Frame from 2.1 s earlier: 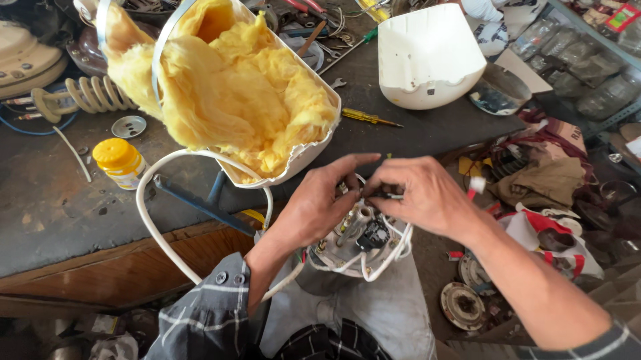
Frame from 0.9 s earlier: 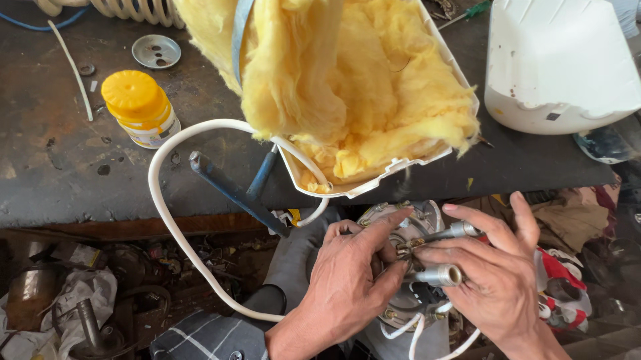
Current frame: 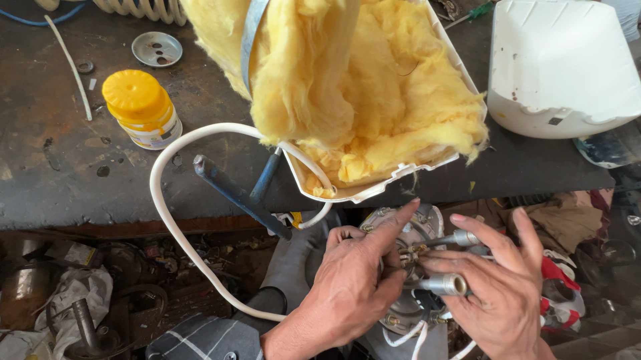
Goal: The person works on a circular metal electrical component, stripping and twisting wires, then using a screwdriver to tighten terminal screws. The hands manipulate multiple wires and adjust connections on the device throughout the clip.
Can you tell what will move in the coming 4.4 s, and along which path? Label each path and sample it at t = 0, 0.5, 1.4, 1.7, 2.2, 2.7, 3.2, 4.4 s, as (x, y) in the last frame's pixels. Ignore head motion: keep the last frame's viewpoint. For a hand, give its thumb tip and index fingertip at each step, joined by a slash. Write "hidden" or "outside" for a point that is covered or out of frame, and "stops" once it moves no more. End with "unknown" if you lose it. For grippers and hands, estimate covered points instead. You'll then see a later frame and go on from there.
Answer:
yellow tester screwdriver: (489, 146) (489, 146) (489, 146) (489, 146) (489, 146) (467, 134) (551, 127) (492, 301)
round metal heater assembly with wires: (409, 270) (407, 275) (412, 276) (416, 277) (411, 283) (419, 289) (417, 289) (420, 294)
left hand: (394, 279)/(414, 202) (393, 288)/(413, 201) (402, 292)/(405, 208) (407, 292)/(405, 211) (400, 298)/(397, 212) (406, 297)/(398, 216) (409, 298)/(397, 211) (413, 299)/(399, 210)
right hand: (439, 272)/(431, 261) (442, 290)/(434, 272) (432, 282)/(427, 266) (448, 288)/(436, 273) (428, 297)/(437, 283) (476, 144)/(479, 120) (522, 139)/(571, 85) (472, 302)/(501, 276)

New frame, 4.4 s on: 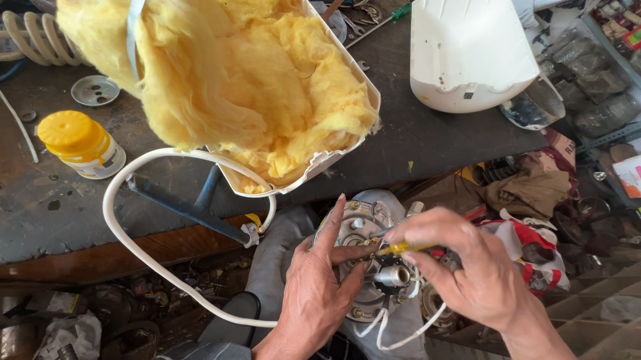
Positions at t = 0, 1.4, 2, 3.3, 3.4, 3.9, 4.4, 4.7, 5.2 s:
yellow tester screwdriver: (403, 247) (417, 259) (418, 263) (430, 268) (434, 269) (435, 264) (434, 262) (428, 266) (430, 271)
round metal heater assembly with wires: (367, 262) (368, 263) (370, 268) (370, 273) stops
left hand: (362, 269)/(337, 191) (370, 276)/(342, 197) (369, 279)/(340, 197) (373, 279)/(347, 202) (373, 278)/(347, 202) (373, 283)/(352, 203) (372, 283)/(355, 208) stops
right hand: (405, 257)/(414, 227) (400, 267)/(418, 233) (411, 273)/(417, 233) (419, 279)/(436, 234) (420, 277)/(434, 234) (404, 272)/(434, 215) (412, 275)/(421, 222) (400, 275)/(418, 226) (408, 285)/(416, 228)

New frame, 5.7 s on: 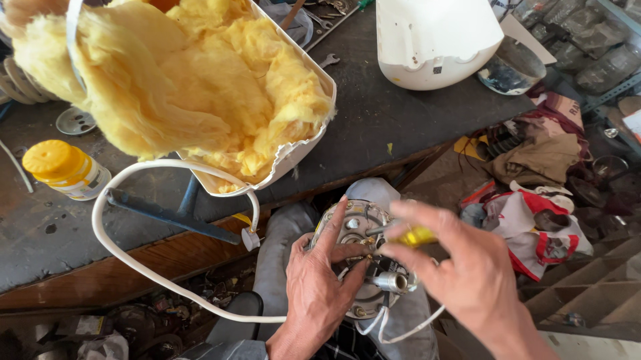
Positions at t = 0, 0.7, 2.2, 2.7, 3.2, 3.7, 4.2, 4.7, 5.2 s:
yellow tester screwdriver: (413, 237) (410, 234) (416, 247) (408, 240) (404, 248) (467, 235) (417, 280) (413, 267) (405, 267)
right hand: (387, 250)/(397, 200) (386, 247)/(401, 200) (399, 253)/(398, 224) (401, 253)/(401, 196) (399, 261)/(393, 221) (417, 258)/(416, 217) (403, 292)/(379, 250) (408, 271)/(392, 251) (404, 263)/(387, 251)

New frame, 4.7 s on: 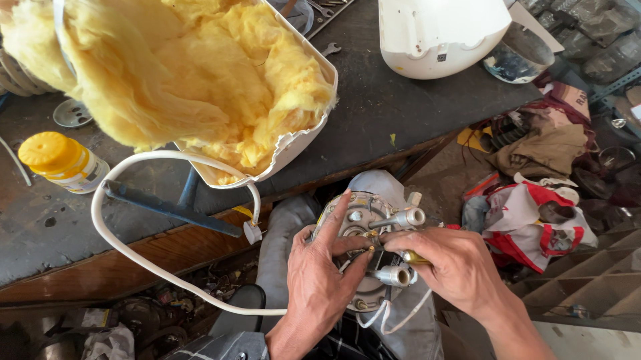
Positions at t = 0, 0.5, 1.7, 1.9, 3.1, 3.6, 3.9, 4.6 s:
yellow tester screwdriver: (415, 258) (406, 258) (414, 271) (478, 252) (416, 243) (408, 236) (418, 239) (427, 247)
right hand: (409, 262)/(393, 241) (406, 254)/(388, 241) (400, 261)/(385, 249) (445, 243)/(436, 234) (408, 255)/(421, 217) (400, 252)/(404, 202) (391, 245)/(415, 197) (404, 253)/(432, 214)

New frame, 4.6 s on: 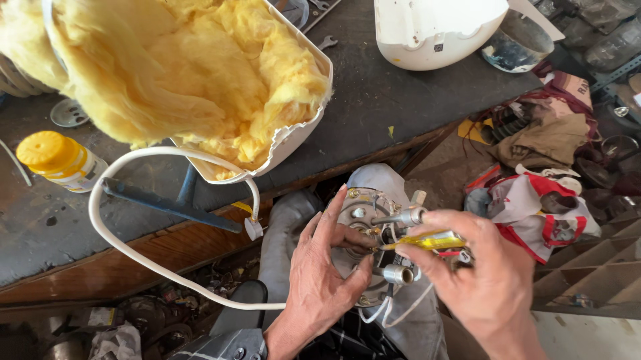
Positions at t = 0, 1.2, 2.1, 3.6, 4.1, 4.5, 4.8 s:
yellow tester screwdriver: (427, 241) (428, 246) (423, 250) (425, 251) (419, 253) (424, 253) (425, 255)
right hand: (403, 247)/(431, 207) (399, 247)/(433, 209) (410, 257)/(435, 217) (422, 266)/(431, 225) (429, 264)/(421, 230) (425, 261)/(421, 229) (417, 260)/(422, 234)

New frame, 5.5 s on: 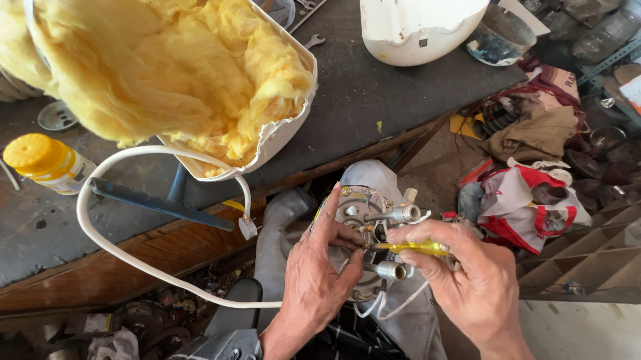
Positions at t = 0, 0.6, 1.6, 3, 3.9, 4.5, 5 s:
yellow tester screwdriver: (415, 247) (414, 252) (416, 249) (451, 230) (472, 242) (430, 245) (423, 239)
left hand: (358, 260)/(331, 185) (357, 263)/(329, 185) (361, 250)/(338, 179) (355, 242)/(339, 177) (361, 241)/(343, 183) (370, 209)/(349, 144) (371, 224)/(363, 160)
right hand: (408, 251)/(413, 228) (405, 255)/(413, 230) (395, 246)/(399, 235) (423, 224)/(421, 208) (431, 234)/(427, 218) (394, 231)/(406, 224) (387, 229)/(407, 231)

